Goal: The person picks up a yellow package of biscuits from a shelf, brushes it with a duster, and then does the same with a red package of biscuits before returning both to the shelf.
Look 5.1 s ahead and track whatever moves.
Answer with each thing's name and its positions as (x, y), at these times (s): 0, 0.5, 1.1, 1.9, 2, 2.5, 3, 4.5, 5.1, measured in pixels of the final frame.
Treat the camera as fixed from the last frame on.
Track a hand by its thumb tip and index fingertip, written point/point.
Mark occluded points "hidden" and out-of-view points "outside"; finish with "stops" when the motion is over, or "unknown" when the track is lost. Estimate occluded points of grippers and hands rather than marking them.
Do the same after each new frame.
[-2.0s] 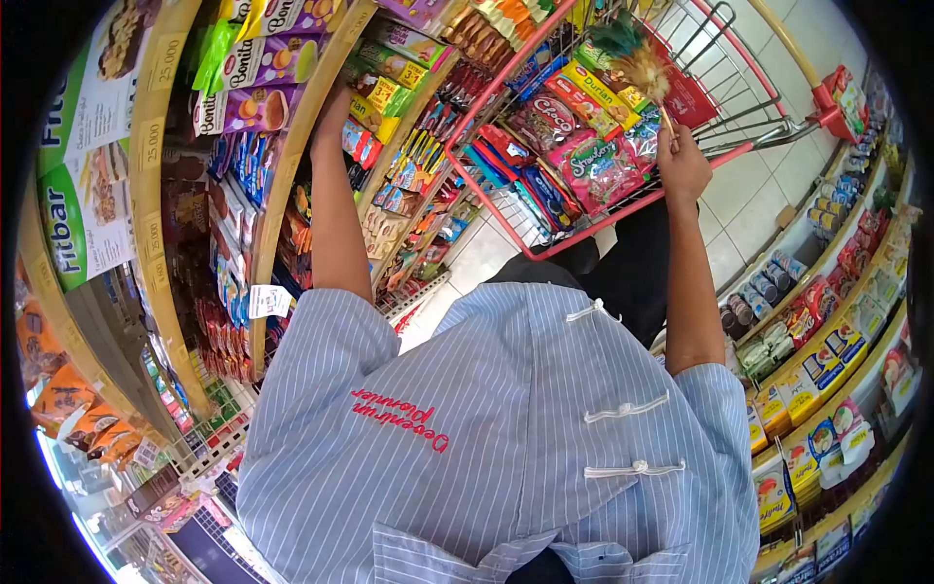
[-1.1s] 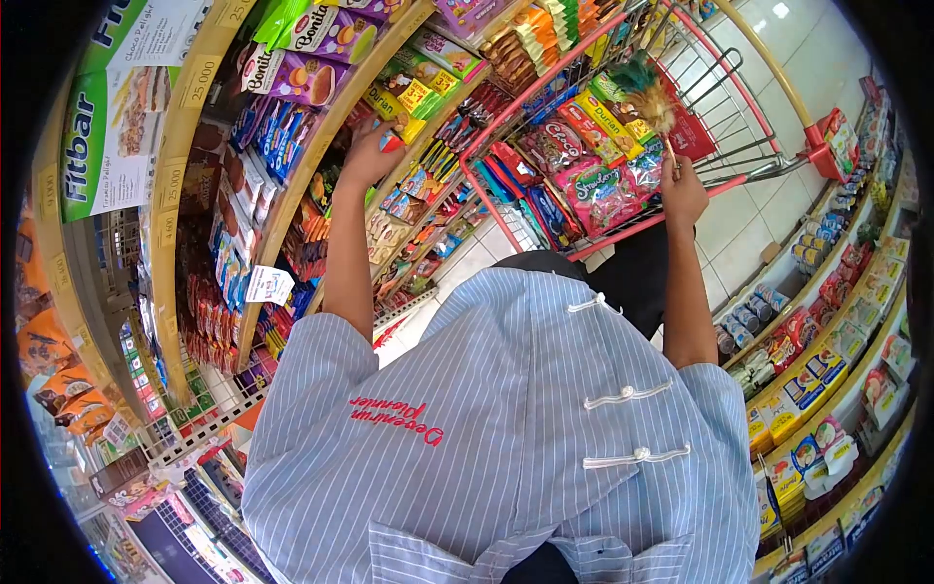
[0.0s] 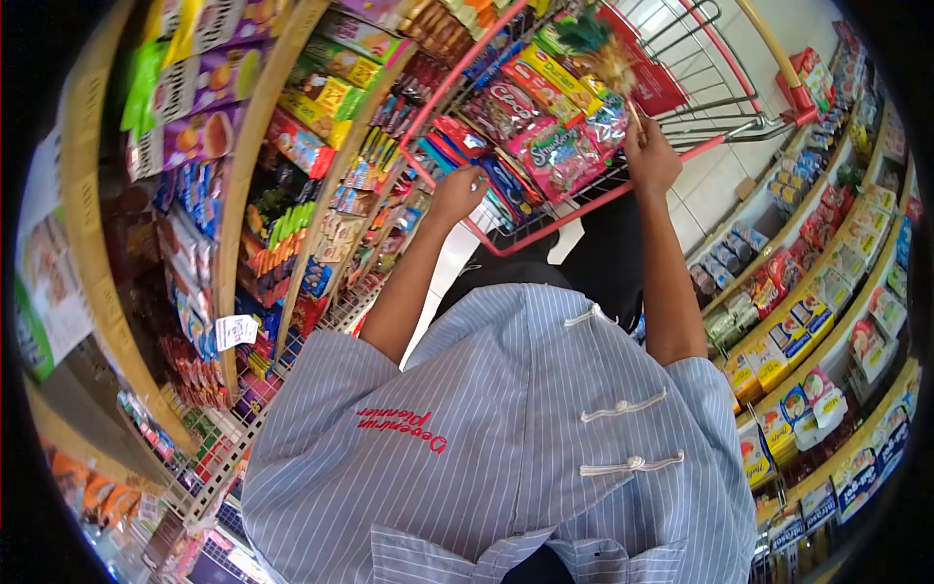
green and brown feather duster: (609, 64) (649, 63) (616, 63) (600, 65) (598, 66) (595, 66) (595, 66) (471, 174) (434, 232)
yellow Durian biscuit package: (562, 82) (562, 82) (556, 80) (545, 76) (545, 75) (546, 74) (540, 104) (340, 193) (342, 178)
left hand: (485, 178)/(481, 174) (554, 127)/(548, 127) (562, 93)/(542, 102) (577, 101)/(542, 93) (582, 104)/(548, 90) (582, 79)/(536, 84) (543, 105)/(544, 99) (307, 191)/(332, 143) (318, 185)/(350, 145)
right hand: (634, 123)/(643, 120) (646, 119)/(656, 122) (632, 118)/(641, 122) (624, 121)/(635, 125) (623, 121)/(635, 125) (622, 120)/(631, 125) (623, 122)/(632, 124) (535, 205)/(529, 190) (514, 222)/(518, 217)

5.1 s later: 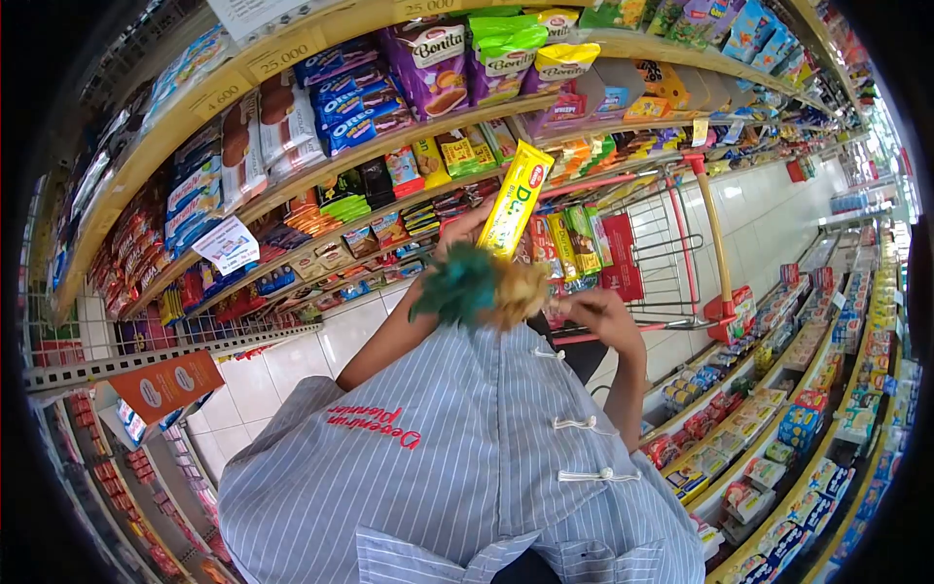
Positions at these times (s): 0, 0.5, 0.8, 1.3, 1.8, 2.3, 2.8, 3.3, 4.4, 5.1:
green and brown feather duster: (499, 291) (543, 227) (506, 292) (506, 290) (504, 283) (483, 268) (558, 205) (565, 199) (575, 186) (549, 170)
yellow Durian biscuit package: (509, 213) (503, 241) (514, 228) (506, 219) (511, 220) (502, 216) (484, 223) (494, 233) (472, 228) (462, 222)
left hand: (489, 203)/(516, 199) (487, 210)/(519, 212) (490, 209)/(515, 214) (482, 208)/(507, 193) (486, 217)/(510, 206) (482, 219)/(508, 204) (471, 197)/(505, 189) (482, 208)/(509, 213) (466, 211)/(497, 190) (453, 207)/(481, 192)
right hand: (566, 308)/(562, 308) (592, 275)/(582, 279) (580, 299)/(574, 309) (578, 299)/(568, 306) (576, 307)/(573, 319) (556, 292)/(553, 300) (611, 266)/(603, 278) (605, 261)/(591, 276) (576, 267)/(573, 280) (497, 257)/(506, 249)

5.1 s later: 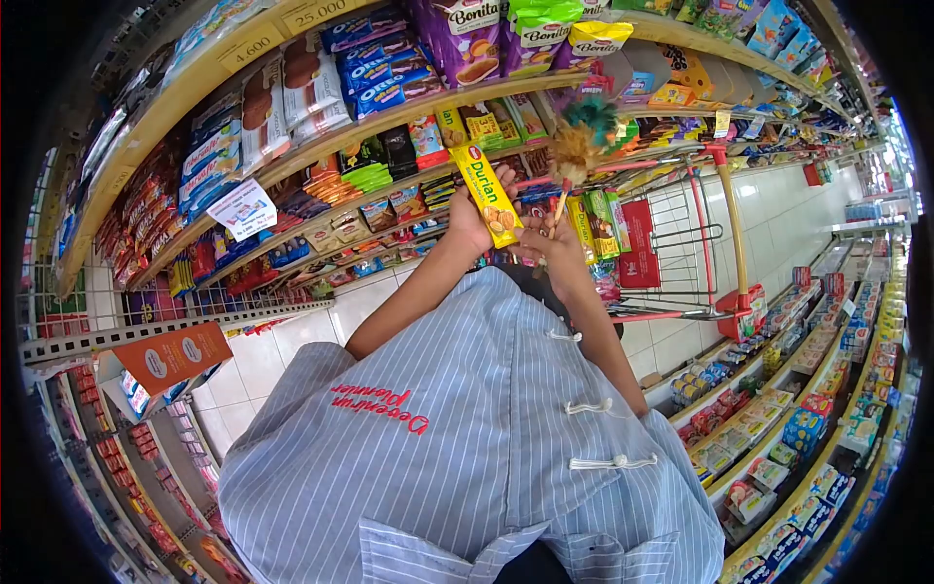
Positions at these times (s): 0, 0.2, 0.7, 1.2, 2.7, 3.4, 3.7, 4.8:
green and brown feather duster: (576, 146) (568, 144) (557, 149) (554, 152) (551, 158) (547, 163) (544, 159) (598, 190)
yellow Durian biscuit package: (486, 194) (484, 193) (480, 198) (479, 200) (482, 202) (482, 202) (479, 198) (462, 152)
left hand: (477, 179)/(506, 166) (477, 179)/(502, 169) (476, 185)/(499, 177) (472, 189)/(498, 180) (475, 191)/(498, 184) (470, 190)/(497, 183) (466, 185)/(491, 176) (482, 186)/(481, 185)
right hand: (522, 230)/(530, 223) (515, 226)/(519, 218) (508, 234)/(522, 223) (507, 237)/(521, 227) (508, 239)/(515, 229) (510, 237)/(519, 233) (506, 232)/(516, 227) (586, 243)/(575, 251)

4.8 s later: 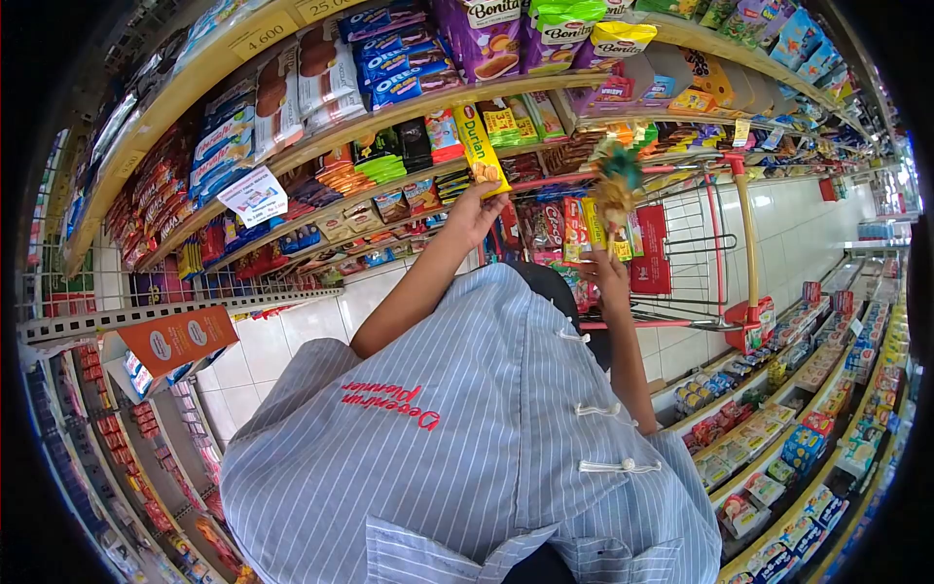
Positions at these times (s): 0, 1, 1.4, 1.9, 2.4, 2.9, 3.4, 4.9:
green and brown feather duster: (614, 193) (648, 238) (646, 240) (646, 242) (653, 248) (654, 247) (660, 242) (616, 173)
yellow Durian biscuit package: (479, 147) (471, 124) stops
yellow Durian biscuit package: (594, 226) (594, 226) (594, 226) (594, 226) (596, 227) (593, 230) (544, 272) (533, 200)
left hand: (497, 183)/(496, 181) (478, 152)/(484, 161) (473, 148)/(482, 160) (548, 247)/(546, 251) (606, 250)/(596, 235) (602, 242)/(595, 235) (526, 280)/(547, 251) (516, 169)/(546, 173)
right hand: (600, 246)/(588, 253) (635, 284)/(635, 292) (633, 283)/(632, 293) (633, 283)/(634, 294) (635, 283)/(635, 297) (634, 283)/(634, 297) (637, 281)/(639, 286) (640, 244)/(633, 250)

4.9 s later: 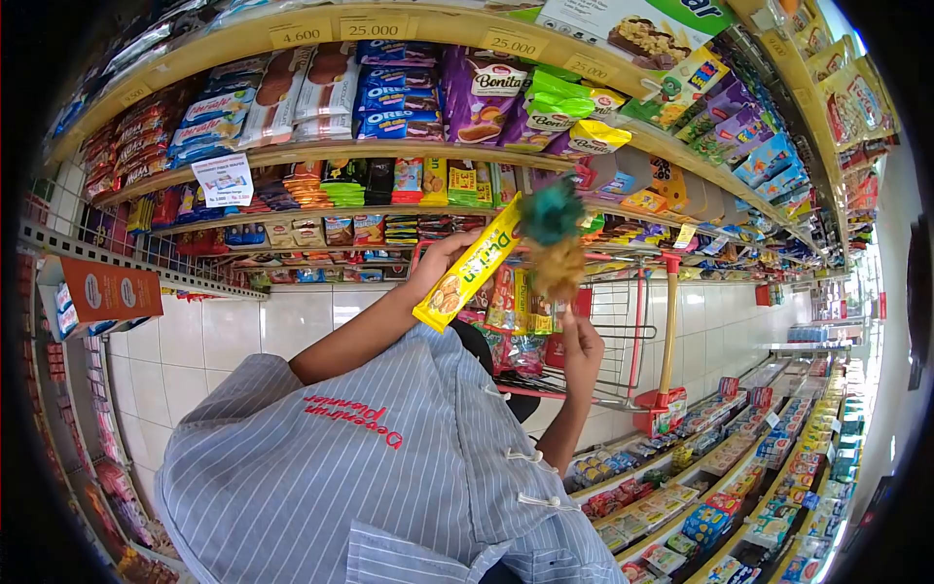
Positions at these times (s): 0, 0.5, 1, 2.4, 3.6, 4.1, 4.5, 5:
green and brown feather duster: (556, 254) (513, 304) (450, 336) (477, 301) (554, 244) (488, 286) (466, 317) (469, 292)
left hand: (468, 231)/(493, 241) (470, 229)/(496, 241) (468, 250)/(486, 252) (480, 232)/(501, 229) (454, 222)/(492, 230) (471, 241)/(492, 253) (482, 255)/(495, 244) (467, 245)/(490, 242)
right hand: (563, 322)/(555, 326) (549, 345)/(543, 348) (536, 344)/(530, 350) (543, 335)/(537, 346) (569, 309)/(556, 320) (536, 331)/(529, 343) (533, 337)/(529, 353) (538, 329)/(534, 339)

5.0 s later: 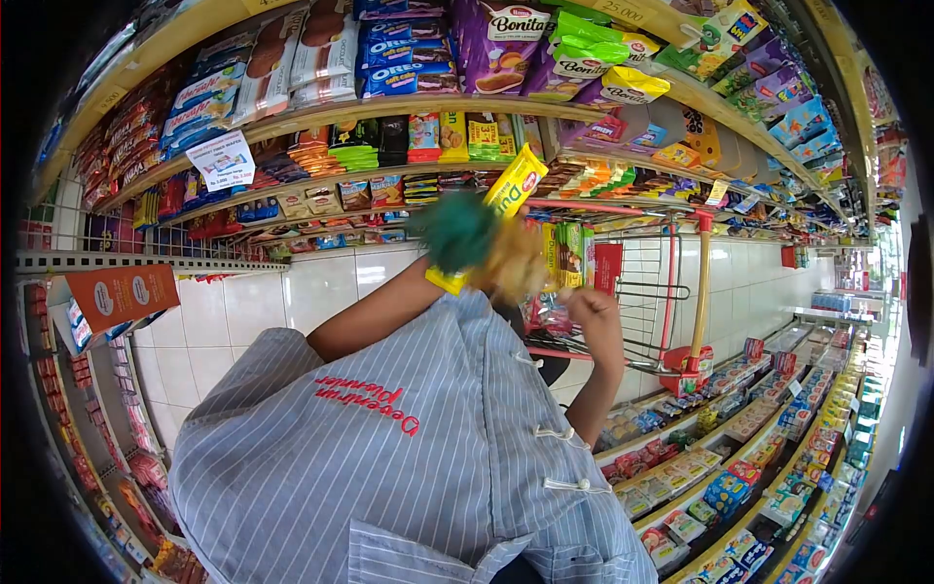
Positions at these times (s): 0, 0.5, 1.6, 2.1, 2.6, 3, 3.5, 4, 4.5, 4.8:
green and brown feather duster: (496, 254) (557, 210) (552, 168) (535, 165) (528, 154) (552, 177) (548, 268) (555, 276) (568, 273) (568, 278)
yellow Durian biscuit package: (489, 218) (481, 228) (471, 206) (464, 202) (457, 172) (455, 154) (454, 142) (456, 132) stops
left hand: (493, 204)/(517, 200) (481, 194)/(511, 198) (476, 195)/(486, 202) (470, 195)/(482, 203) (467, 206)/(471, 207) (461, 191)/(459, 189) (464, 183)/(466, 186) (463, 152)/(469, 159) (457, 157)/(454, 178) (447, 164)/(447, 185)
right hand: (571, 293)/(567, 303) (592, 276)/(582, 291) (494, 249)/(514, 252) (484, 241)/(502, 243) (479, 217)/(495, 221) (523, 244)/(530, 256) (559, 320)/(558, 328) (558, 316)/(564, 331) (564, 320)/(567, 329) (566, 318)/(569, 329)

